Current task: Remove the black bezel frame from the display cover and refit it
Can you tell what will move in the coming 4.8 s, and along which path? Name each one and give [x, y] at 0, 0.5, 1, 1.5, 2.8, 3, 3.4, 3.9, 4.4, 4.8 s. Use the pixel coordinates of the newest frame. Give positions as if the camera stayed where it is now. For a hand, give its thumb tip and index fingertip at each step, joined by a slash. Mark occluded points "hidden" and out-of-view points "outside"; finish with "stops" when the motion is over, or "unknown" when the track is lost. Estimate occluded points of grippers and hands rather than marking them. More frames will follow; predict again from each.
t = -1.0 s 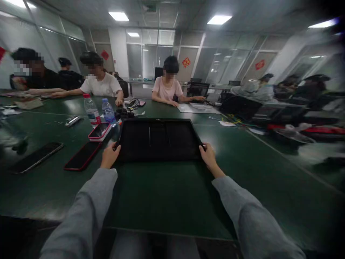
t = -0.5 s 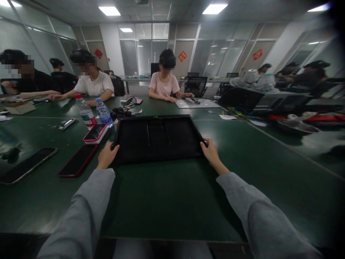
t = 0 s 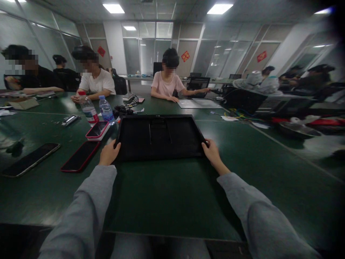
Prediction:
left hand: [120, 143]/[118, 140] [119, 141]/[118, 134] [143, 144]/[144, 137] [160, 149]/[162, 142] [121, 141]/[117, 136] unknown
right hand: [202, 142]/[203, 139] [202, 142]/[203, 139] [178, 141]/[177, 133] [160, 145]/[158, 141] [196, 137]/[201, 132] [194, 136]/[200, 131] [170, 120]/[178, 114] [132, 121]/[139, 112] [135, 168]/[134, 151] [196, 147]/[202, 140]

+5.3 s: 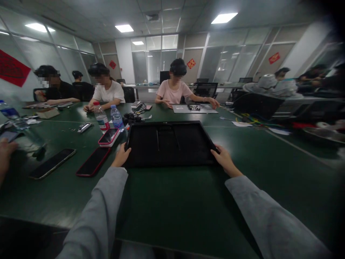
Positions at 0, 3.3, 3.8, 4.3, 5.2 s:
black display cover: [168, 144] [295, 154] stops

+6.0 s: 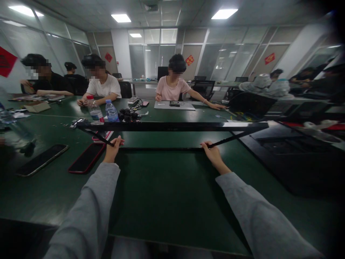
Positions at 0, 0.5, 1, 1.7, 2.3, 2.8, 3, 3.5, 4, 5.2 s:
black bezel frame: [166, 137] [164, 127] [163, 128] [167, 129] [164, 124] [165, 138] [166, 138] [168, 139] [173, 135] [152, 97]
left hand: [121, 136]/[123, 141] [122, 137]/[124, 142] [122, 139]/[121, 142] [120, 139]/[119, 139] [120, 139]/[115, 135] [124, 145]/[124, 142] [124, 146]/[124, 143] [143, 155]/[140, 150] [142, 151]/[139, 149] [131, 140]/[131, 142]
right hand: [202, 142]/[202, 145] [206, 140]/[203, 145] [202, 143]/[203, 145] [211, 140]/[208, 141] [207, 141]/[207, 140] [206, 143]/[207, 138] [206, 143]/[207, 139] [210, 144]/[210, 141] [228, 134]/[219, 133] unknown

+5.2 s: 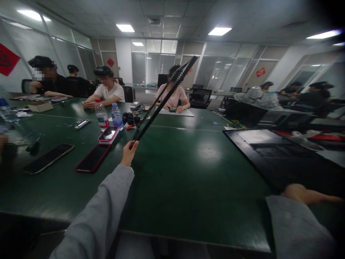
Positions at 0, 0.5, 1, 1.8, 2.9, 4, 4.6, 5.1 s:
black bezel frame: [159, 103] [159, 102] [168, 105] [170, 132] [166, 140] stops
black display cover: hidden hidden [178, 138] [168, 142] stops
left hand: [138, 142]/[137, 144] [138, 141]/[137, 143] [138, 143]/[135, 143] [144, 152]/[140, 149] [131, 147]/[125, 141] [128, 146]/[125, 144] stops

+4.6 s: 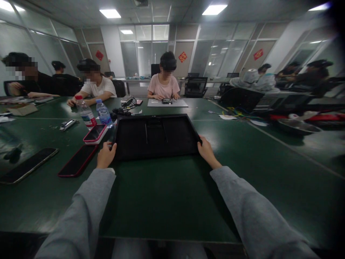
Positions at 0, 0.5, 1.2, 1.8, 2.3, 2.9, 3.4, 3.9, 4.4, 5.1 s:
left hand: [115, 144]/[111, 144] [115, 145]/[111, 144] [122, 145]/[120, 138] [123, 147]/[125, 143] [123, 148]/[125, 143] [122, 147]/[125, 143] [122, 147]/[125, 143] [123, 147]/[125, 143] [122, 147]/[125, 143] [131, 150]/[131, 144]
right hand: [199, 142]/[197, 135] [198, 142]/[197, 135] [188, 143]/[190, 132] [183, 146]/[183, 135] [183, 147]/[179, 140] [185, 146]/[181, 138] [195, 142]/[194, 132] [193, 142]/[191, 133] [188, 145]/[185, 141] [181, 148]/[182, 137]

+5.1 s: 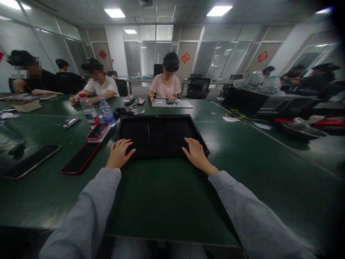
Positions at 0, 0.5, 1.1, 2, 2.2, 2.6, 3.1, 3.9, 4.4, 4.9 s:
left hand: [134, 149]/[133, 143] [116, 139]/[103, 130] [122, 145]/[116, 137] [119, 146]/[116, 136] [119, 146]/[116, 136] [119, 146]/[116, 136] [119, 146]/[114, 138] [119, 143]/[116, 139] stops
right hand: [184, 148]/[185, 138] [199, 140]/[209, 128] [199, 144]/[202, 136] [168, 122]/[171, 115] [148, 117]/[152, 111] [145, 129]/[145, 121] [198, 147]/[199, 140] [201, 141]/[200, 137] stops

